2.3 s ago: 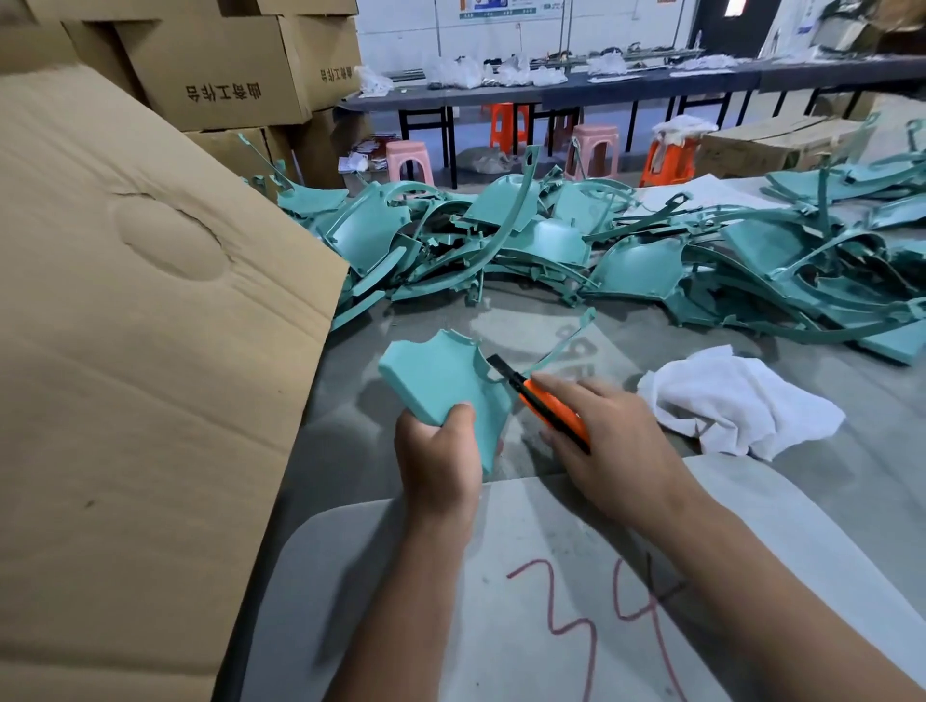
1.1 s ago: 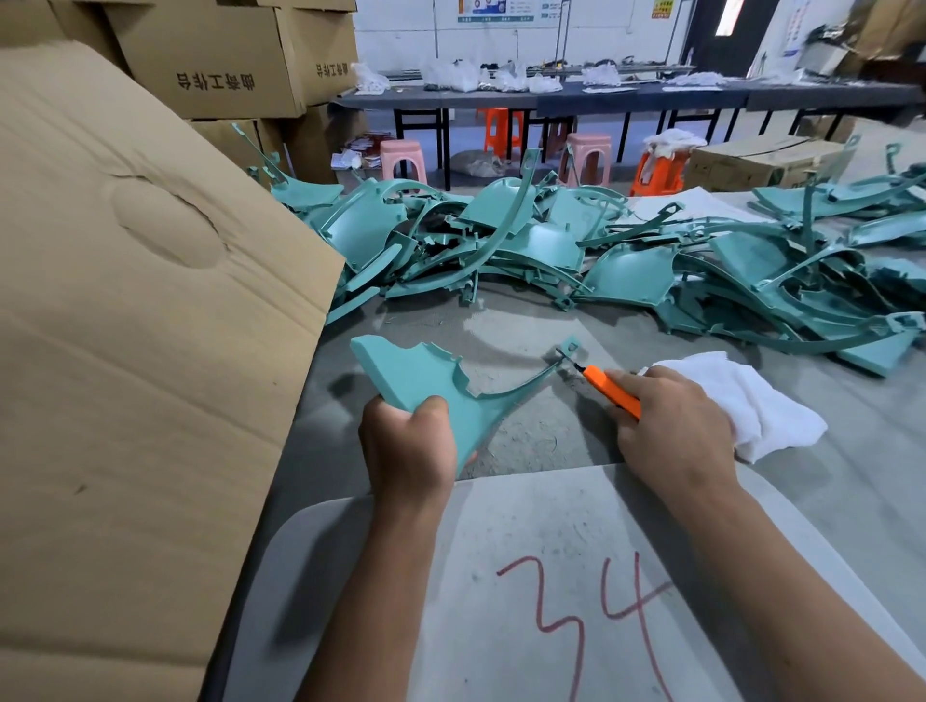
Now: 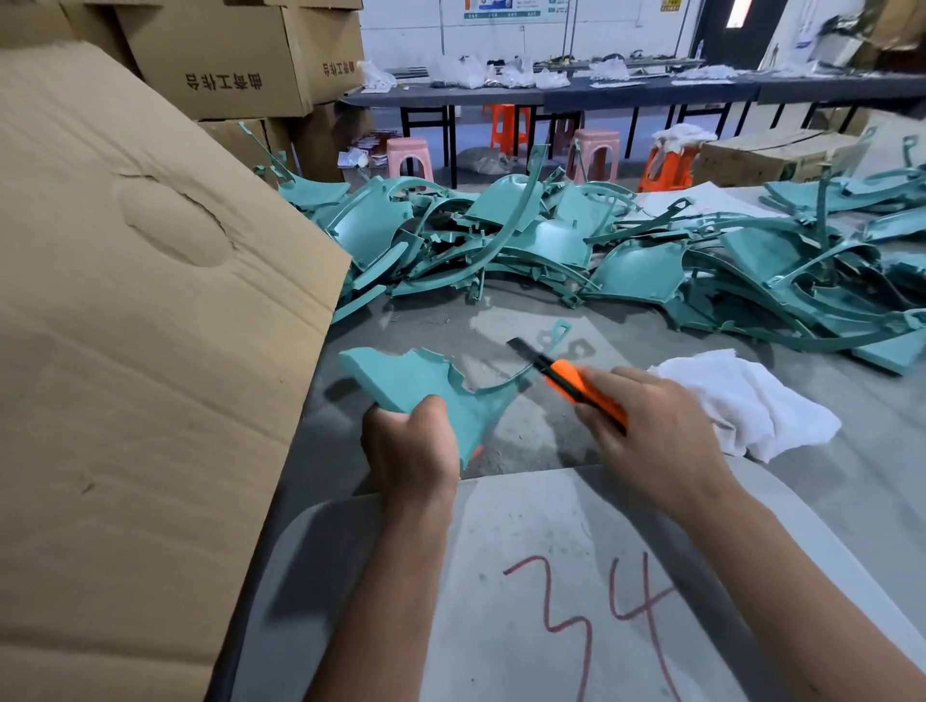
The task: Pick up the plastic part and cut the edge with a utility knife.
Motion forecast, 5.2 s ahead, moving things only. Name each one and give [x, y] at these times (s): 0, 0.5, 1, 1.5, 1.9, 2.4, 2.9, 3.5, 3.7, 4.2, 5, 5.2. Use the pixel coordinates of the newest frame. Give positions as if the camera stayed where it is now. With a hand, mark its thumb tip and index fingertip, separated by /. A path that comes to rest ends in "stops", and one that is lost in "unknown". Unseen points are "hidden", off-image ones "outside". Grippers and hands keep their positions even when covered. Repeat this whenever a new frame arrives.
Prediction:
teal plastic part: [427, 385] [436, 384] [435, 366] [447, 367] [457, 362] [457, 363] [452, 366] [451, 365] [449, 365] [452, 364] [494, 365] [523, 387]
orange utility knife: [576, 385] [574, 400] [631, 386] [573, 398] [533, 403] [538, 397] [621, 366] [605, 381] [606, 384] [570, 397] [551, 430] [577, 439]
left hand: [439, 408]/[448, 405] [446, 409]/[452, 399] [441, 397]/[439, 368] [447, 401]/[452, 386] [446, 401]/[452, 396] [446, 402]/[447, 409] [447, 401]/[448, 396] [448, 402]/[450, 396] [448, 402]/[447, 395] [454, 405]/[452, 397] [475, 401]/[478, 353] [478, 409]/[513, 337]
right hand: [582, 404]/[570, 375] [569, 406]/[555, 382] [630, 392]/[612, 362] [570, 405]/[547, 377] [536, 414]/[519, 370] [545, 411]/[520, 369] [628, 382]/[617, 343] [618, 397]/[593, 364] [619, 396]/[594, 366] [583, 425]/[558, 389] [545, 405]/[530, 376] [558, 394]/[542, 376]

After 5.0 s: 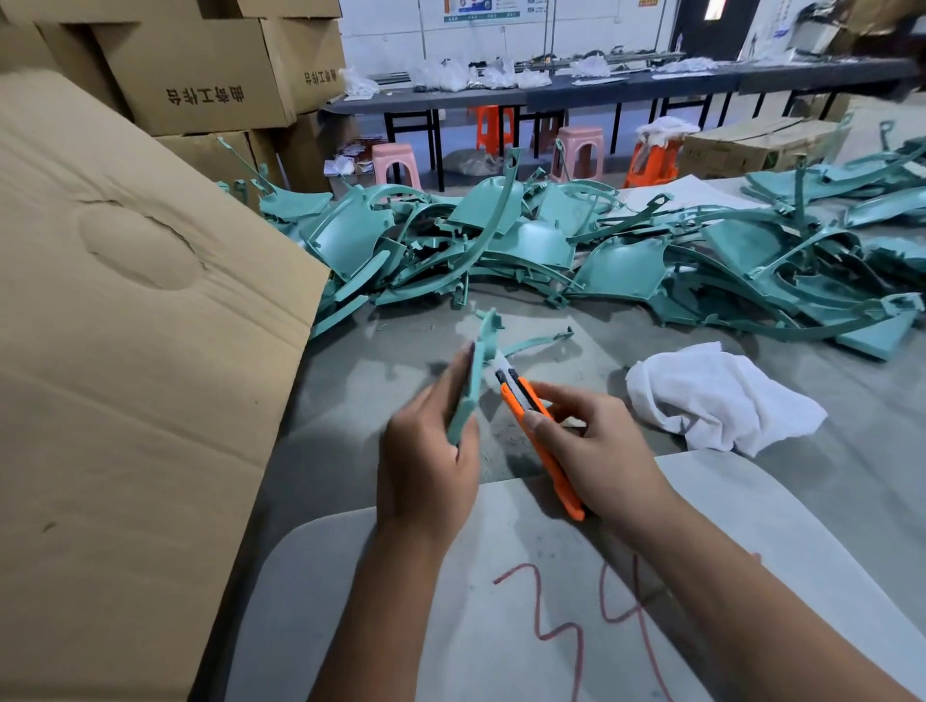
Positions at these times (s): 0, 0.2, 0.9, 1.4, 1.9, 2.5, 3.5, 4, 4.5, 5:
teal plastic part: [476, 372] [506, 393] [431, 414] [432, 422] [432, 419] [474, 376] [489, 372] [491, 370] [486, 381] [445, 385]
orange utility knife: [537, 434] [563, 442] [573, 371] [529, 418] [535, 402] [539, 401] [540, 404] [538, 389] [546, 383] [547, 377]
left hand: [459, 408]/[460, 360] [462, 416]/[493, 343] [430, 421]/[427, 412] [421, 428]/[416, 413] [420, 423]/[411, 409] [477, 407]/[462, 400] [478, 413]/[473, 368] [481, 415]/[477, 370] [455, 422]/[462, 349] [420, 411]/[437, 350]
right hand: [530, 409]/[513, 380] [542, 397]/[525, 380] [583, 384]/[568, 351] [542, 432]/[512, 404] [551, 421]/[527, 390] [533, 404]/[526, 366] [536, 401]/[530, 362] [533, 397]/[525, 349] [545, 389]/[543, 343] [556, 384]/[545, 346]

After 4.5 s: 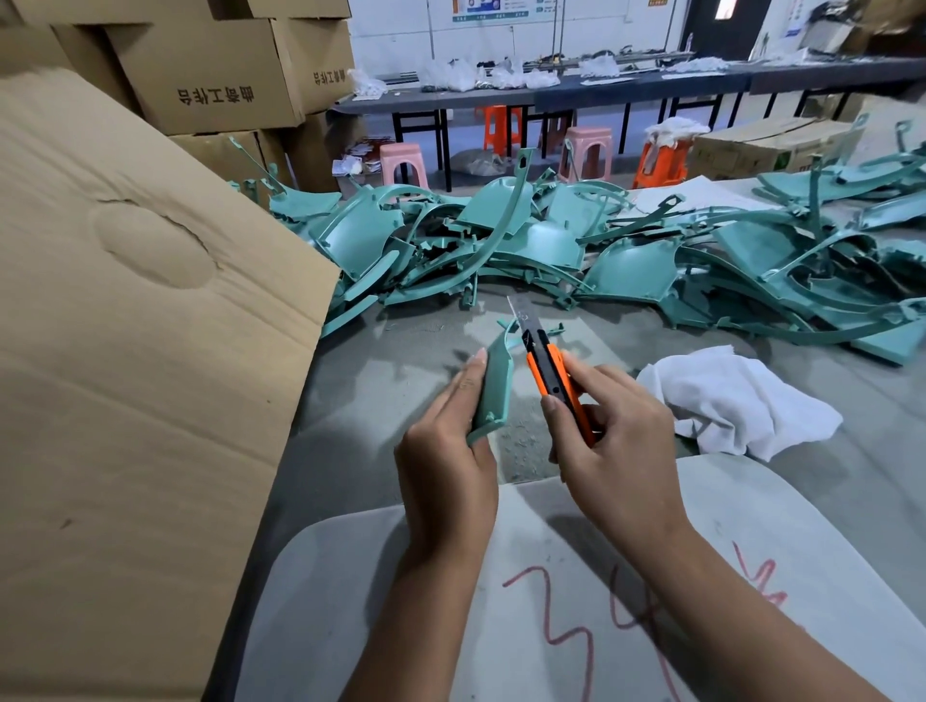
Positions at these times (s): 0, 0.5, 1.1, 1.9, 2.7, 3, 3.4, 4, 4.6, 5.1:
teal plastic part: [496, 382] [454, 386] [459, 389] [455, 384] [447, 372] [448, 371] [439, 373] [535, 395] [472, 397] [456, 398]
orange utility knife: [557, 385] [558, 379] [556, 389] [575, 370] [530, 409] [526, 404] [536, 390] [611, 383] [576, 386] [565, 400]
left hand: [464, 423]/[472, 350] [429, 412]/[447, 351] [433, 389]/[438, 348] [429, 391]/[433, 349] [405, 405]/[422, 347] [410, 420]/[425, 350] [406, 421]/[418, 350] [474, 448]/[520, 355] [425, 368]/[449, 374] [414, 369]/[437, 379]
right hand: [555, 392]/[554, 345] [567, 387]/[556, 348] [575, 390]/[560, 352] [590, 376]/[579, 342] [554, 406]/[531, 371] [553, 407]/[530, 368] [563, 394]/[544, 357] [553, 401]/[576, 404] [574, 382]/[562, 413] [547, 399]/[586, 434]

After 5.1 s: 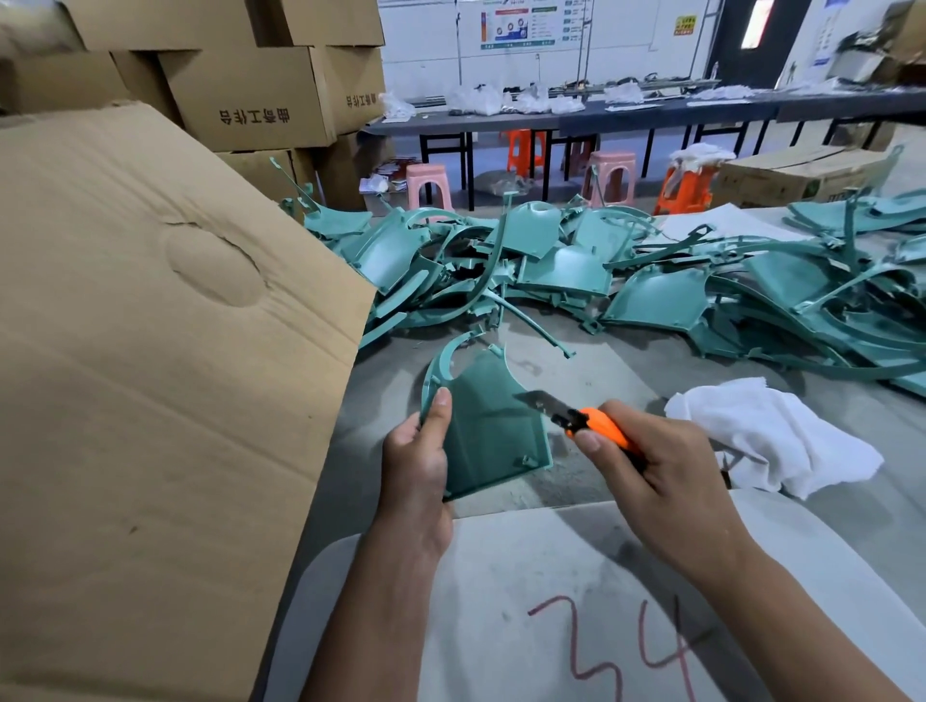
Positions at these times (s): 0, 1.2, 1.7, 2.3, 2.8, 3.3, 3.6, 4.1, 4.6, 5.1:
teal plastic part: [485, 420] [477, 395] [469, 401] [474, 403] [493, 427] [548, 431] [545, 390] [536, 405] [540, 422] [541, 430]
orange utility knife: [599, 428] [570, 474] [581, 456] [577, 466] [680, 405] [661, 440] [668, 430] [652, 434] [682, 420] [756, 396]
left hand: [445, 389]/[466, 399] [442, 392]/[446, 380] [438, 394]/[429, 380] [441, 399]/[431, 383] [435, 402]/[439, 401] [499, 385]/[491, 406] [523, 400]/[523, 384] [525, 414]/[524, 412] [526, 426]/[535, 406] [492, 438]/[509, 418]
right hand: [581, 426]/[619, 464] [553, 473]/[585, 487] [564, 454]/[601, 473] [560, 459]/[600, 479] [667, 386]/[682, 432] [586, 443]/[640, 460] [597, 412]/[627, 436] [582, 413]/[615, 447] [611, 401]/[647, 437] [719, 375]/[738, 422]

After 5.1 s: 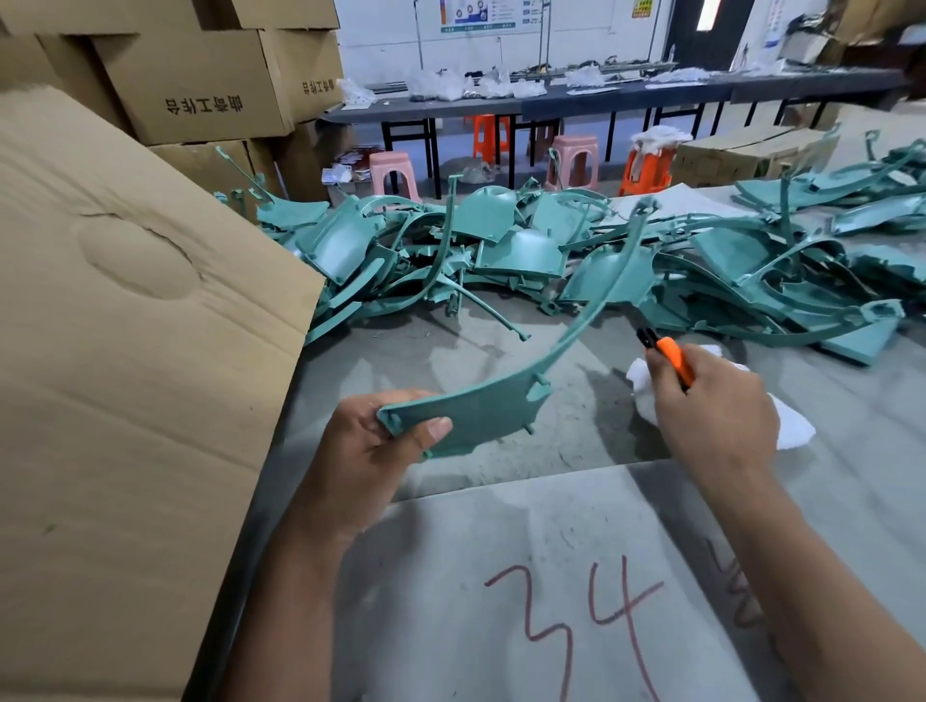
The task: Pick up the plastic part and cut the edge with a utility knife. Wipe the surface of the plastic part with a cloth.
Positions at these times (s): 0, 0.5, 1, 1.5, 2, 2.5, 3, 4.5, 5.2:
teal plastic part: [489, 408] [424, 373] [473, 354] [496, 366] [543, 400] [544, 423] [488, 440] [445, 418] [494, 395]
orange utility knife: [673, 359] [576, 460] stops
white cloth: [738, 402] [739, 399] [603, 359] [550, 416] [620, 378] [662, 353] [592, 375] [596, 388] [595, 363]
left hand: [442, 419]/[457, 398] [403, 384]/[412, 359] [434, 412]/[475, 354] [485, 429]/[528, 394] [498, 446]/[552, 404] [492, 453]/[536, 418] [430, 433]/[473, 438] [378, 400]/[410, 367] [480, 425]/[430, 389]
right hand: [660, 347]/[678, 390] [588, 372]/[615, 376] [611, 342]/[589, 342] [527, 402]/[518, 421] [609, 355]/[590, 362] [656, 345]/[648, 368] [588, 374]/[579, 370] [570, 387]/[625, 417] [605, 345]/[573, 361]

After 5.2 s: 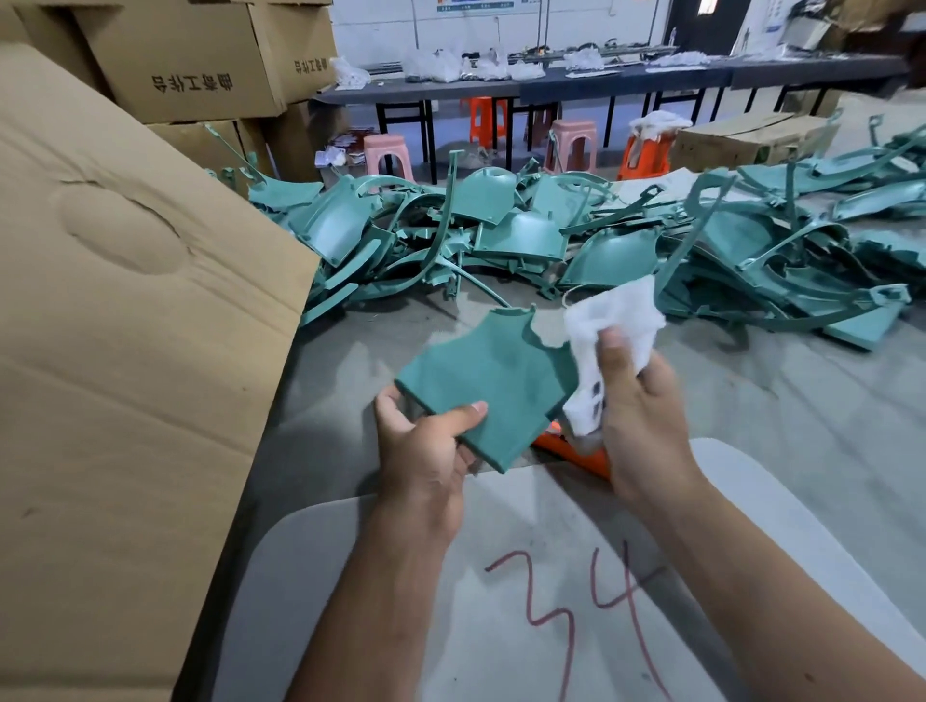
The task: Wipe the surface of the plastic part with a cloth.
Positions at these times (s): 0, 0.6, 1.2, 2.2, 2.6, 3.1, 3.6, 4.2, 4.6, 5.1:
teal plastic part: [495, 379] [467, 344] [493, 379] [530, 441] [591, 409] [536, 390] [485, 382] [461, 361] [458, 384] [430, 369]
white cloth: [608, 342] [527, 392] [584, 371] [550, 367] [684, 317] [606, 332] [555, 357] [594, 317] [533, 368] [512, 390]
left hand: [481, 409]/[429, 373] [475, 389]/[446, 352] [483, 386]/[450, 351] [540, 429]/[520, 358] [613, 467]/[614, 422] [499, 415]/[531, 360] [422, 376]/[464, 392] [455, 410]/[439, 362] [452, 415]/[445, 381] [439, 400]/[427, 371]
right hand: [611, 328]/[576, 345] [507, 384]/[497, 413] [573, 336]/[555, 391] [544, 347]/[578, 368] [688, 298]/[679, 365] [609, 332]/[572, 324] [573, 370]/[555, 331] [618, 304]/[564, 315] [536, 360]/[528, 386] [512, 381]/[505, 381]

